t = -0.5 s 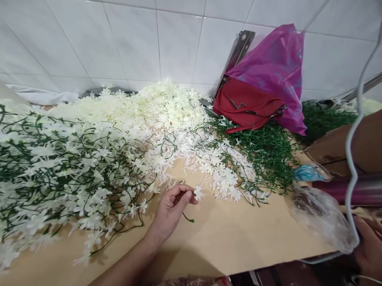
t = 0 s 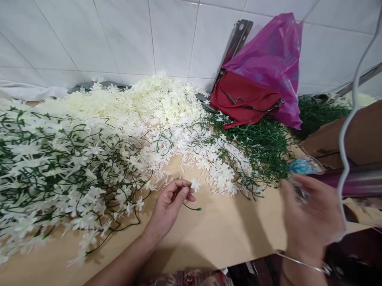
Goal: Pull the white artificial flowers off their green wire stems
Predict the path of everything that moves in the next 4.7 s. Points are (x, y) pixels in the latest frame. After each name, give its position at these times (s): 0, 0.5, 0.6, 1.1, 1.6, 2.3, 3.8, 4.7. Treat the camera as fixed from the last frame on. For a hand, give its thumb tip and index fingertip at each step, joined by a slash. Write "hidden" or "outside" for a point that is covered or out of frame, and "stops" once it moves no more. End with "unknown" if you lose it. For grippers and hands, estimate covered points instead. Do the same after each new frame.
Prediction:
green wire stem: (185, 204) (174, 196) (175, 197) (188, 211) (186, 201) (181, 198) stops
white artificial flower: (195, 184) (179, 172) (182, 173) (202, 199) (199, 195) (181, 187) stops
white artificial flower: hidden hidden hidden (176, 185) (176, 185) (178, 184) (176, 177) (183, 177)
left hand: (188, 187)/(190, 186) (178, 181)/(178, 179) (179, 181)/(179, 178) (191, 200)/(198, 198) (187, 213)/(188, 213) (172, 189)/(174, 189) (172, 175)/(174, 176) (181, 181)/(184, 176)
right hand: (282, 236)/(280, 230) (207, 174)/(198, 176) (205, 172)/(200, 176) (208, 157)/(205, 156) (212, 156)/(209, 154) (183, 187)/(186, 183) (188, 173)/(190, 171) (185, 178)/(182, 166)

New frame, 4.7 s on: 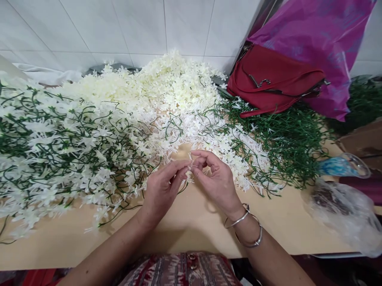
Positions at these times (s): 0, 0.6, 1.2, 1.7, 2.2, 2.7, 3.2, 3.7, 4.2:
green wire stem: (181, 191) (181, 191) (171, 196) (172, 206) (174, 204) (173, 204) (174, 204) (175, 203) (173, 199)
white artificial flower: (189, 178) (189, 178) (189, 178) (197, 214) (193, 209) (190, 207) (194, 208) (194, 204) (193, 201)
white artificial flower: (190, 166) (198, 160) (202, 160) (197, 162) (188, 177) (184, 182) (184, 180) (185, 178) (186, 175)
left hand: (187, 170)/(191, 165) (165, 177)/(168, 172) (166, 178)/(166, 176) (174, 182)/(177, 181) (177, 184)/(179, 182) (178, 184)/(179, 185) (179, 185)/(180, 179) (179, 185)/(181, 181) (175, 180)/(179, 180)
right hand: (192, 167)/(189, 155) (200, 159)/(197, 158) (199, 159)/(201, 160) (194, 161)/(198, 162) (185, 177)/(188, 177) (180, 181)/(184, 180) (179, 181)/(184, 179) (180, 180)/(185, 177) (182, 176)/(185, 174)

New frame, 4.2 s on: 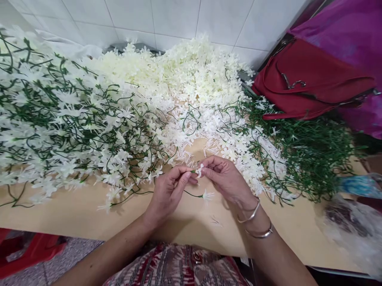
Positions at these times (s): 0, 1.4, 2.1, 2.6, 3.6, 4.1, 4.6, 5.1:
green wire stem: (186, 191) (183, 197) (185, 198) (180, 200) hidden hidden hidden hidden
white artificial flower: (207, 196) (198, 208) (201, 207) (197, 205) hidden hidden hidden hidden
left hand: (190, 173)/(194, 173) (192, 175)/(194, 180) (192, 176)/(194, 183) (184, 172)/(189, 171) (195, 173)/(205, 158) (203, 144)/(210, 134) (211, 123)/(212, 126) (213, 149)/(204, 147)
right hand: (200, 170)/(201, 168) (194, 174)/(196, 172) (196, 174)/(198, 176) (203, 174)/(203, 167) (195, 159)/(191, 145) (223, 146)/(218, 144) (230, 145)/(225, 141) (229, 145)/(222, 146)

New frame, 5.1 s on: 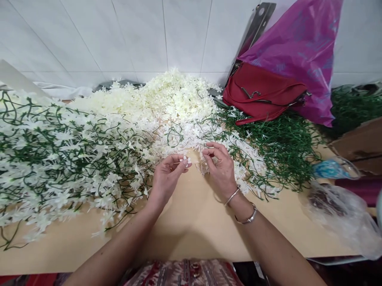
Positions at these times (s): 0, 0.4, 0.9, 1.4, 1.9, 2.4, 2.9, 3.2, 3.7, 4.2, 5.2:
white artificial flower: (186, 161) (188, 168) (188, 175) (186, 172) (186, 170) (184, 169) (185, 170) (187, 171) (187, 168) (184, 171) (200, 158)
left hand: (191, 159)/(186, 159) (190, 167)/(186, 167) (188, 175)/(187, 176) (186, 171)/(183, 169) (187, 172)/(185, 169) (185, 174)/(187, 170) (183, 173)/(186, 170) (184, 174)/(189, 170) (185, 175)/(186, 170) (182, 175)/(184, 174) (172, 144)/(177, 145)
right hand: (207, 153)/(202, 155) (208, 153)/(202, 153) (196, 166)/(192, 167) (206, 155)/(199, 155) (189, 170)/(191, 171) (187, 171)/(186, 177) (185, 171)/(187, 173) (186, 172)/(188, 173) (189, 169)/(192, 172) (185, 170)/(184, 171) (202, 157)/(201, 160)

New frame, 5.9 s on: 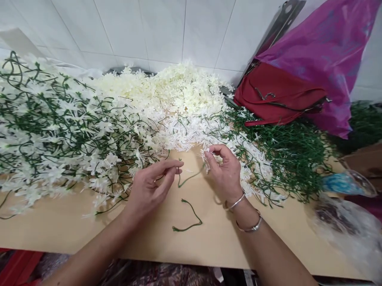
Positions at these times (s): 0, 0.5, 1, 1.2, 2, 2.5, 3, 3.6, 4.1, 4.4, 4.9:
white artificial flower: (207, 151) (172, 224) (207, 141) (198, 166) (193, 171) (189, 174) (192, 170) (188, 172) (193, 175) (197, 184) (198, 183)
green wire stem: (182, 182) (160, 187) (186, 199) (181, 195) (181, 194) (179, 196) (180, 191) (179, 195) (182, 198) (187, 205) hidden
green wire stem: (196, 221) (174, 229) (196, 156) (195, 154) (195, 154) (195, 154) (195, 154) (195, 154) (195, 154) (195, 154) (207, 152)
left hand: (175, 169)/(182, 165) (166, 176)/(166, 169) (191, 181)/(193, 179) (185, 174)/(186, 172) (187, 175)/(189, 176) (185, 174)/(186, 178) (187, 172)/(187, 172) (186, 174)/(185, 179) (187, 176)/(187, 181) (189, 184)/(194, 186) (198, 209)/(197, 204)
right hand: (207, 152)/(207, 152) (174, 216)/(176, 220) (203, 142)/(208, 142) (197, 163)/(199, 164) (189, 169)/(194, 170) (188, 173)/(190, 174) (189, 169)/(195, 168) (186, 171)/(192, 174) (198, 160)/(197, 157) (199, 156)/(193, 154) (209, 155)/(206, 154)

